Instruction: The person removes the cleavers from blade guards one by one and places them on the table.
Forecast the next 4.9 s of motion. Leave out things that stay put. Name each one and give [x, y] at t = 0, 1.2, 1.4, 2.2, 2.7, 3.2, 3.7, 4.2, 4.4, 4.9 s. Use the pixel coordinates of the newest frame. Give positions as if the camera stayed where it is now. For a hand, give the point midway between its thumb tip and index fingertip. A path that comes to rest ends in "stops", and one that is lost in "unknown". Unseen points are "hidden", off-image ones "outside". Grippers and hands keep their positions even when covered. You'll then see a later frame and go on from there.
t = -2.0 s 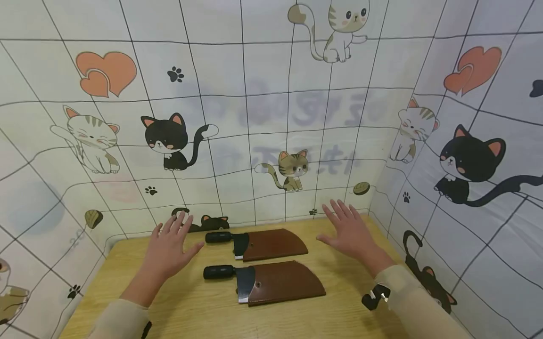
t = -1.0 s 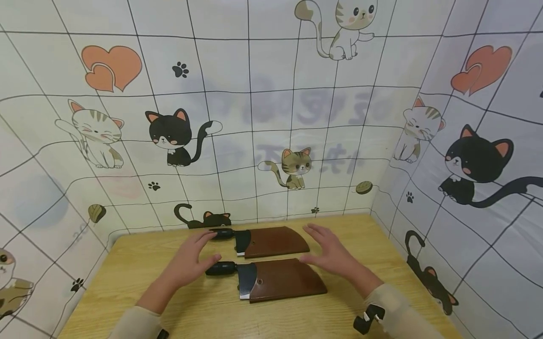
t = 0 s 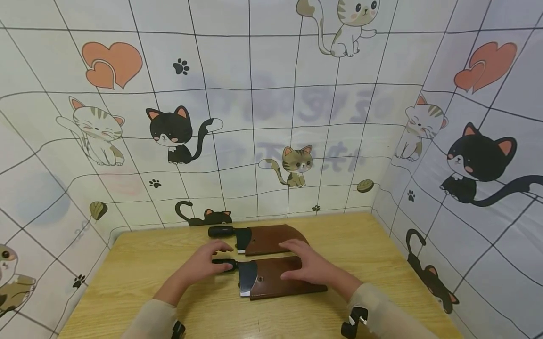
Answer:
brown leather blade guard: [283, 281] [283, 278] [283, 278] [284, 278] [288, 274] [291, 272] stops
right hand: [284, 260] [262, 279] [261, 281] [262, 280] [266, 279] [267, 277] stops

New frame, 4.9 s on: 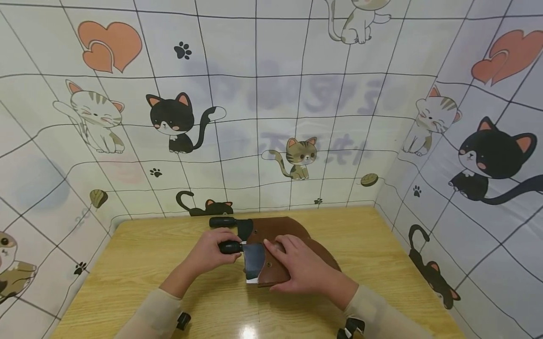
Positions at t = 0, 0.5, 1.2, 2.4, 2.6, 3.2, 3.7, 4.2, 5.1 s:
black-handled cleaver: [254, 259] [255, 258] [252, 258] [247, 259] [246, 259] [244, 259] [241, 259] stops
brown leather blade guard: [295, 263] [296, 262] [300, 261] [302, 260] [302, 261] [305, 259] stops
left hand: [244, 250] [244, 251] [240, 250] [236, 248] [235, 248] [232, 248] [229, 250] stops
right hand: [270, 265] [271, 265] [274, 263] [279, 262] [279, 263] [281, 262] stops

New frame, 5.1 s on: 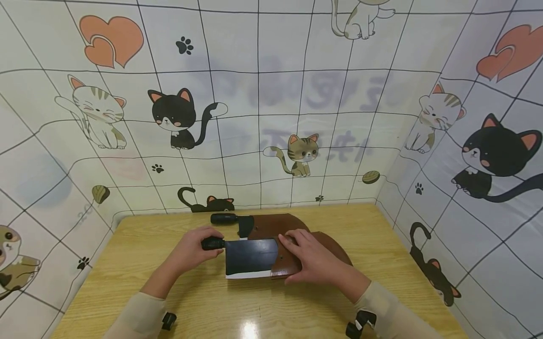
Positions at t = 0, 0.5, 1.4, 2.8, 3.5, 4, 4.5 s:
black-handled cleaver: [239, 257] [238, 258] [234, 257] [230, 257] [224, 257] [217, 260] [212, 262]
brown leather blade guard: [308, 255] [309, 256] [313, 255] [318, 255] [323, 254] [328, 253] [333, 256]
left hand: [227, 246] [225, 246] [220, 246] [216, 247] [209, 247] [201, 249] [195, 251]
right hand: [284, 259] [284, 261] [289, 257] [293, 257] [299, 256] [305, 255] [310, 257]

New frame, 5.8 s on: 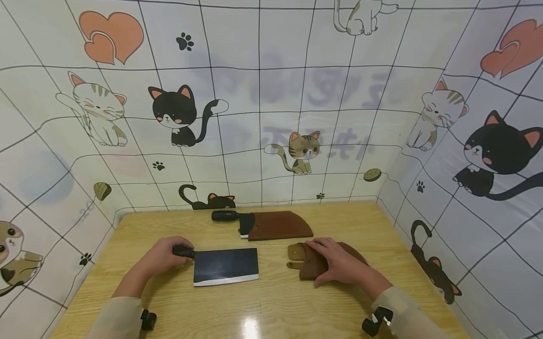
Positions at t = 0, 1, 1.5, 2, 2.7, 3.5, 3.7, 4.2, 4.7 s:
brown leather blade guard: [330, 262] [330, 262] [351, 255] stops
left hand: [195, 256] [197, 254] [205, 243] [222, 229] [232, 216] [237, 214] stops
right hand: [313, 263] [312, 262] [308, 253] [296, 237] [279, 225] [263, 223] [261, 223] [258, 226] [257, 226]

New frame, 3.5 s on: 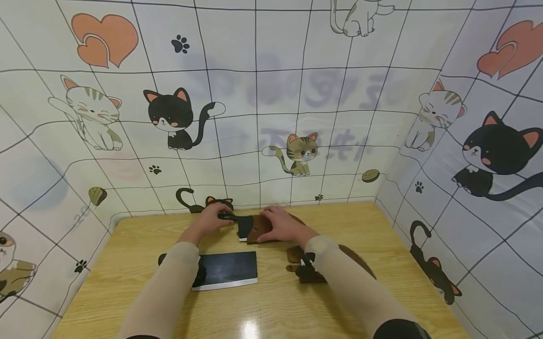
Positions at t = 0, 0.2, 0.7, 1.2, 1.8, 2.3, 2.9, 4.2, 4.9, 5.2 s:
brown leather blade guard: [274, 229] [274, 229] [276, 229] [276, 229] [277, 226] [279, 225] [282, 225] stops

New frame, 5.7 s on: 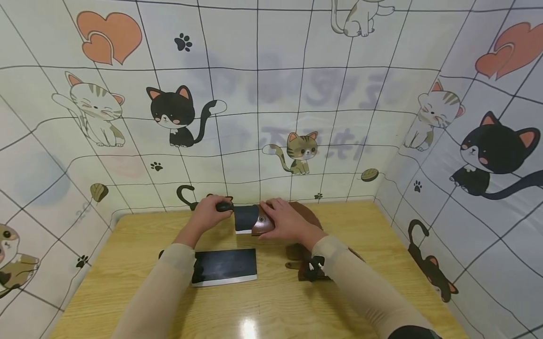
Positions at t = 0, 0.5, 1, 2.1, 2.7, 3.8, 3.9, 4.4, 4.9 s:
black-handled cleaver: [244, 218] [244, 216] [243, 218] [240, 218] [240, 216] [235, 217] [236, 217] [234, 216] [231, 217]
brown leather blade guard: [286, 219] [286, 217] [284, 220] [286, 218] [286, 217] [292, 217] [292, 217] [294, 216] [298, 216]
left hand: [235, 206] [234, 206] [233, 209] [230, 209] [230, 206] [223, 206] [223, 206] [221, 207] [217, 207]
right hand: [262, 220] [262, 219] [264, 222] [268, 221] [268, 219] [274, 218] [275, 218] [276, 218] [280, 218]

